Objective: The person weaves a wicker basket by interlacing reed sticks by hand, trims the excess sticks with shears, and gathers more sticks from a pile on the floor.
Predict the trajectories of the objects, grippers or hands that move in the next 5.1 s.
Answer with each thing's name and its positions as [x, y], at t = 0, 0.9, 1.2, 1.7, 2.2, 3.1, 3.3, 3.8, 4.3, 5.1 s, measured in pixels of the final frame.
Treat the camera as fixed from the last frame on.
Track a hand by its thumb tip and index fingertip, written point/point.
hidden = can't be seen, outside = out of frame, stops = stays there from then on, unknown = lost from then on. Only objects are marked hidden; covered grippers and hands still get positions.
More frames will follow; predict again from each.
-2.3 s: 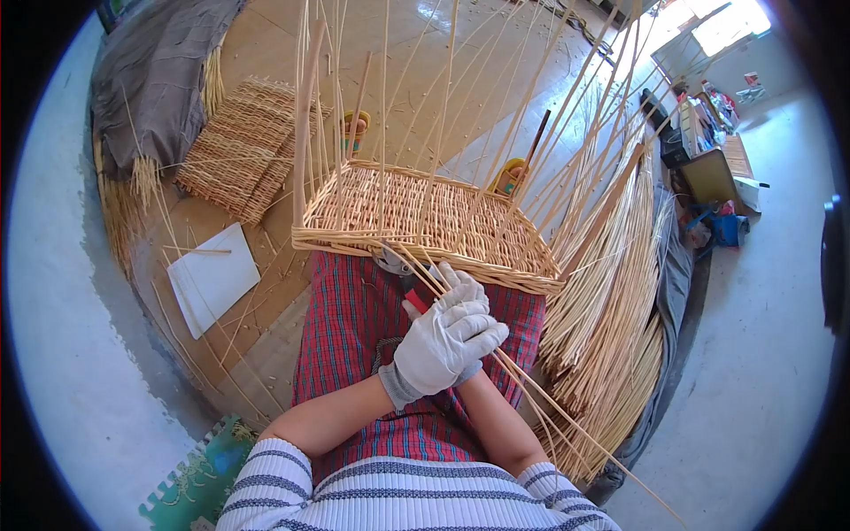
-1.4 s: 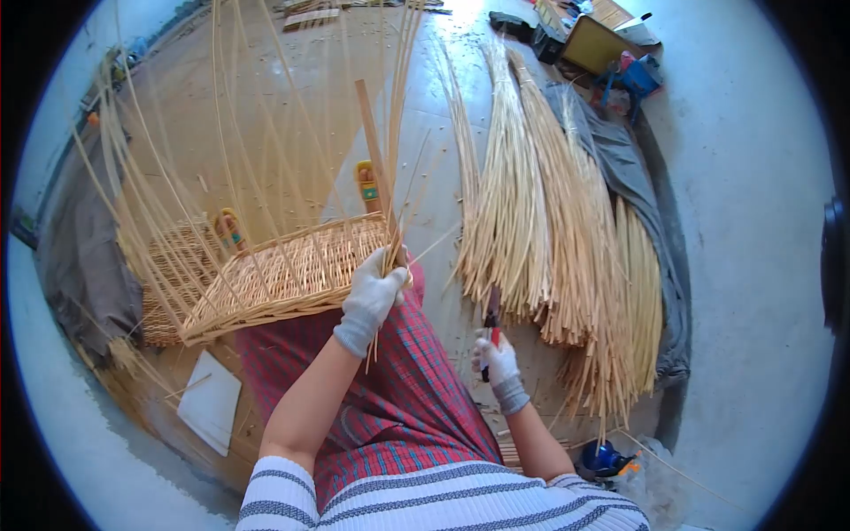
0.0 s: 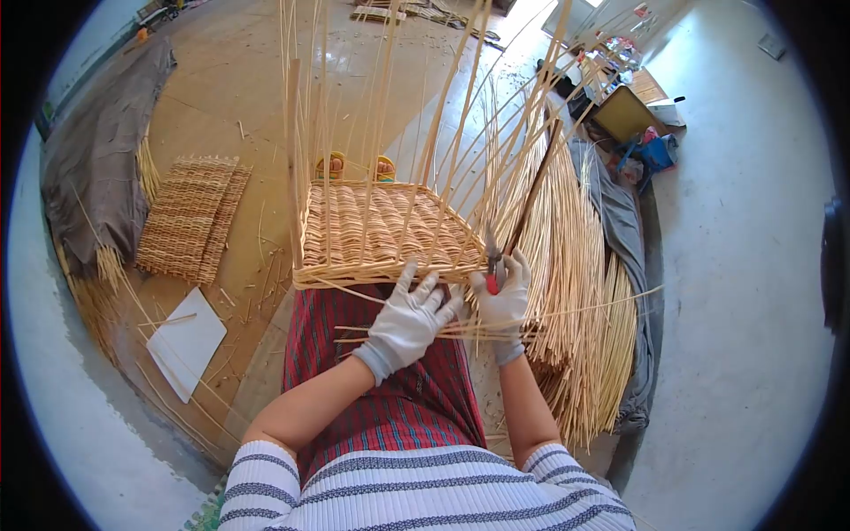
wicker basket with upright stakes: [382, 232] [391, 233] [387, 237] [397, 238] [321, 256] [380, 225] [366, 217] [371, 222] [368, 224] [360, 221]
red-handled pruning shears: [494, 268] [370, 296] [381, 299] [546, 255] [490, 254] [486, 234] [473, 222] [482, 272] [447, 262] [422, 259]
bunch of reed offcuts: [445, 332] [400, 418] [371, 418] [166, 422] [178, 441] hidden hidden hidden hidden hidden
small bunch of reed offcuts: hidden hidden hidden hidden hidden hidden hidden [442, 285] [436, 310] [422, 324]
left hand: [437, 321]/[459, 301] [402, 411]/[423, 379] [384, 412]/[399, 373] [187, 421]/[176, 431] [435, 323]/[416, 267] [305, 254]/[307, 221] [402, 263]/[433, 242] [430, 291]/[431, 288] [433, 322]/[433, 319] [420, 335]/[422, 332]
right hand: [477, 272]/[502, 256] [376, 318]/[387, 271] [396, 316]/[398, 279] [535, 253]/[535, 241] [478, 276]/[468, 254] [473, 238]/[466, 231] [459, 228]/[458, 217] [462, 286]/[474, 265] [448, 278]/[465, 241] [430, 270]/[432, 237]

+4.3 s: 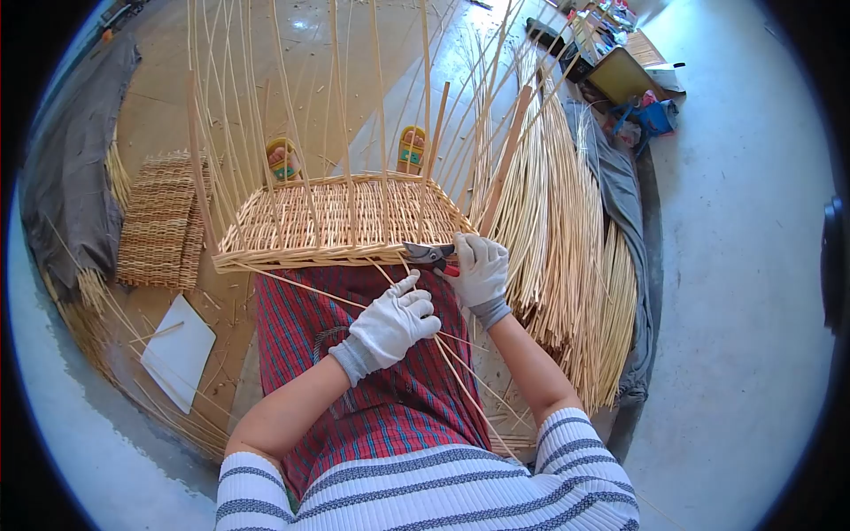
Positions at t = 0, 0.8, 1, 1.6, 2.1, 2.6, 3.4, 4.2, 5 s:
wicker basket with upright stakes: [345, 220] [336, 219] [341, 216] [346, 216] [352, 213] [273, 247] [345, 245] stops
red-handled pruning shears: [438, 258] [403, 261] [393, 270] [274, 277] [518, 207] [385, 291] [472, 296] [354, 347] [309, 353]
small bunch of reed offcuts: [428, 329] [413, 352] [387, 391] [311, 454] [166, 420] [178, 461] hidden hidden hidden
pair of thin reed offcuts: hidden hidden hidden hidden hidden hidden [363, 371] [350, 408] [344, 412]
left hand: [426, 332]/[426, 330] [412, 352]/[414, 349] [394, 397]/[396, 389] [329, 465]/[338, 445] [162, 422]/[150, 417] [390, 319]/[376, 291] [283, 312]/[268, 282] [372, 419]/[393, 412] [375, 424]/[398, 405]
right hand: [441, 274]/[458, 234] [419, 267]/[419, 233] [407, 287]/[413, 246] [316, 287]/[314, 244] [508, 209]/[509, 206] [412, 294]/[397, 269] [458, 282]/[461, 263] [383, 329]/[381, 295] [331, 350]/[349, 319]

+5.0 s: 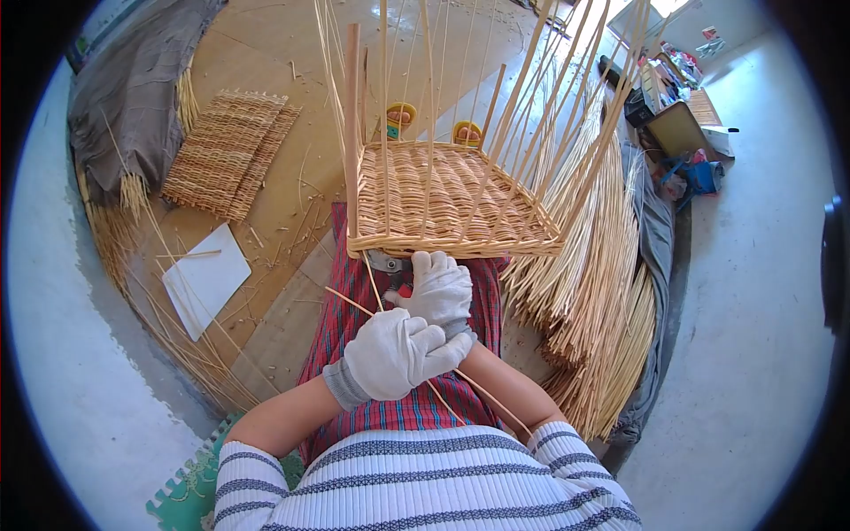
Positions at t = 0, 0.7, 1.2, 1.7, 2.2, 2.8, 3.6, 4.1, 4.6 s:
wicker basket with upright stakes: [441, 199] [457, 207] [476, 206] [527, 223] [530, 219] [475, 208] [498, 206] [481, 224] [450, 246]
red-handled pruning shears: [400, 272] [527, 305] [507, 298] [504, 298] [539, 314] [496, 312] [488, 396] stops
pair of thin reed offcuts: [409, 342] [207, 332] hidden hidden hidden hidden hidden hidden hidden
single thick reed stick: hidden hidden [584, 163] [541, 274] [550, 211] hidden hidden hidden hidden
left hand: [435, 361]/[466, 342] [212, 331]/[194, 320] [580, 201]/[587, 161] [569, 274]/[549, 254] [565, 240]/[544, 229] [526, 289]/[521, 239] [541, 257]/[526, 225] [447, 362]/[469, 346] [366, 302]/[346, 286]
right hand: [392, 295]/[420, 267] [513, 305]/[512, 296] [511, 286]/[489, 285] [509, 276]/[487, 283] [537, 313]/[533, 313] [486, 312]/[489, 311] [493, 304]/[487, 302] [528, 252]/[531, 255] [558, 280]/[536, 258]

